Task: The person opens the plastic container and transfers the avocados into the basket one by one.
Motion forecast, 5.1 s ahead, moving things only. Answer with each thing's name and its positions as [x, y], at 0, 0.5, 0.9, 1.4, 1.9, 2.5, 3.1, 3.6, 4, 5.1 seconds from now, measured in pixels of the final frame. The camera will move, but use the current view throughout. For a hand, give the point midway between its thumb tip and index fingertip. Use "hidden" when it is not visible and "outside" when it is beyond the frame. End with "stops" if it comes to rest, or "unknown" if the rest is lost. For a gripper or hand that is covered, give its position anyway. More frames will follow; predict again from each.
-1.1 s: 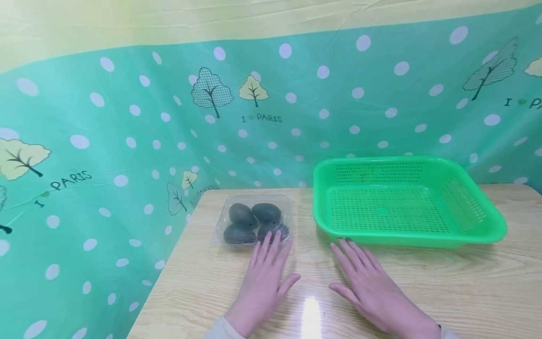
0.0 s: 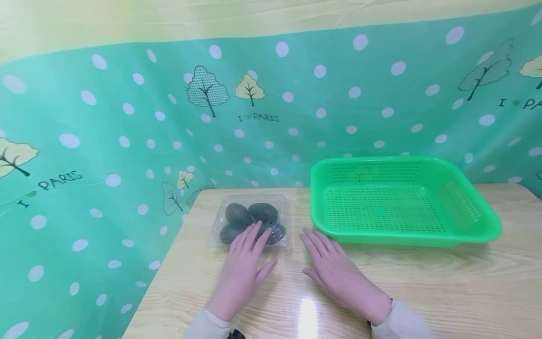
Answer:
left hand: [270, 247] [262, 242] [253, 236] [237, 233] [227, 233] [221, 234] stops
right hand: [301, 253] [295, 242] [286, 239] [280, 240] [276, 238] [275, 235] stops

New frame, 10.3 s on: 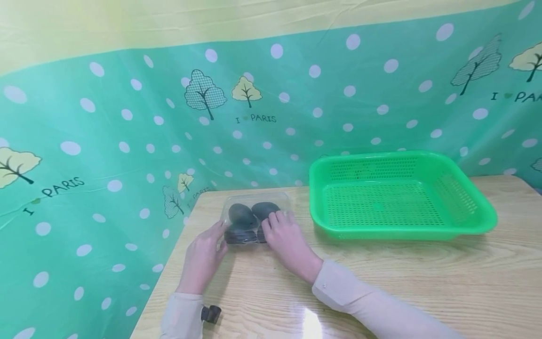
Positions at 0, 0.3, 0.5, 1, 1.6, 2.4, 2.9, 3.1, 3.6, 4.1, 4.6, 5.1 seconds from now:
left hand: [222, 235] [221, 234] [221, 233] [216, 227] [215, 222] [215, 216] [213, 209] [212, 208] [211, 205] [210, 198] [206, 190] [207, 184]
right hand: [269, 227] [269, 227] [269, 227] [268, 225] [267, 224] [268, 217] [265, 212] [263, 206] [264, 202] [266, 193] [265, 181] [270, 175]

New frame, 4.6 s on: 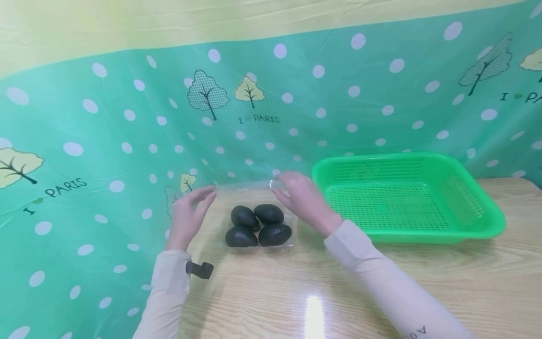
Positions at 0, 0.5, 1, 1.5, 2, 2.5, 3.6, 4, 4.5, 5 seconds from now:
clear plastic clamshell container: [255, 215] [255, 212] [255, 210] [254, 208] [254, 207] stops
left hand: [209, 191] [209, 185] [208, 179] [208, 178] [210, 173] [210, 168] [209, 187] [214, 196] [213, 206] [218, 212]
right hand: [268, 182] [272, 176] [274, 170] [275, 167] [275, 166] [280, 159] [274, 171] [267, 184] [268, 201] [271, 213]

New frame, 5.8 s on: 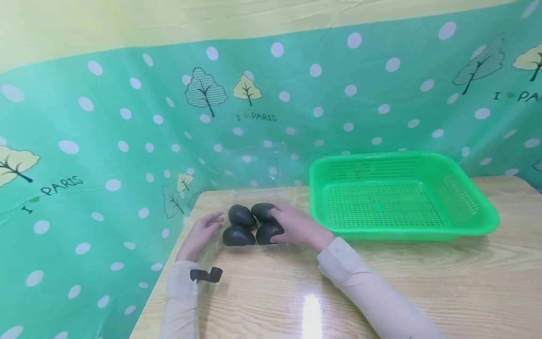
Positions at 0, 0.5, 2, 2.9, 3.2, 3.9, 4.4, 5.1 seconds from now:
dark avocado: [270, 233] [270, 233] [269, 231] [269, 228] [270, 225] [282, 216] [291, 210] [301, 206]
right hand: [266, 230] [265, 234] [261, 235] [261, 229] [263, 226] [273, 220] [281, 214] [292, 207]

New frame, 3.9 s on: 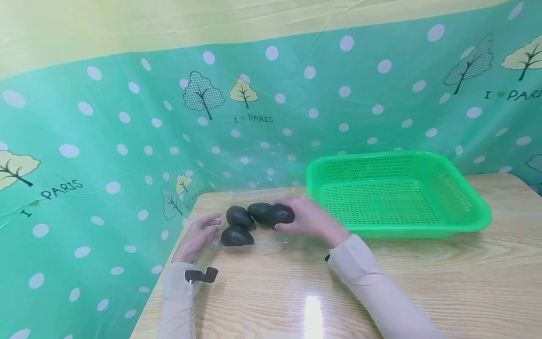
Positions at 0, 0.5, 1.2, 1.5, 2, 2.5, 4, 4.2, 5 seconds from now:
dark avocado: [279, 216] [288, 209] [298, 206] [299, 203] [304, 199] [311, 198] [329, 198] [329, 199] [335, 208]
right hand: [271, 220] [278, 214] [289, 207] [291, 202] [295, 200] [303, 198] [323, 198] [323, 199] [330, 209]

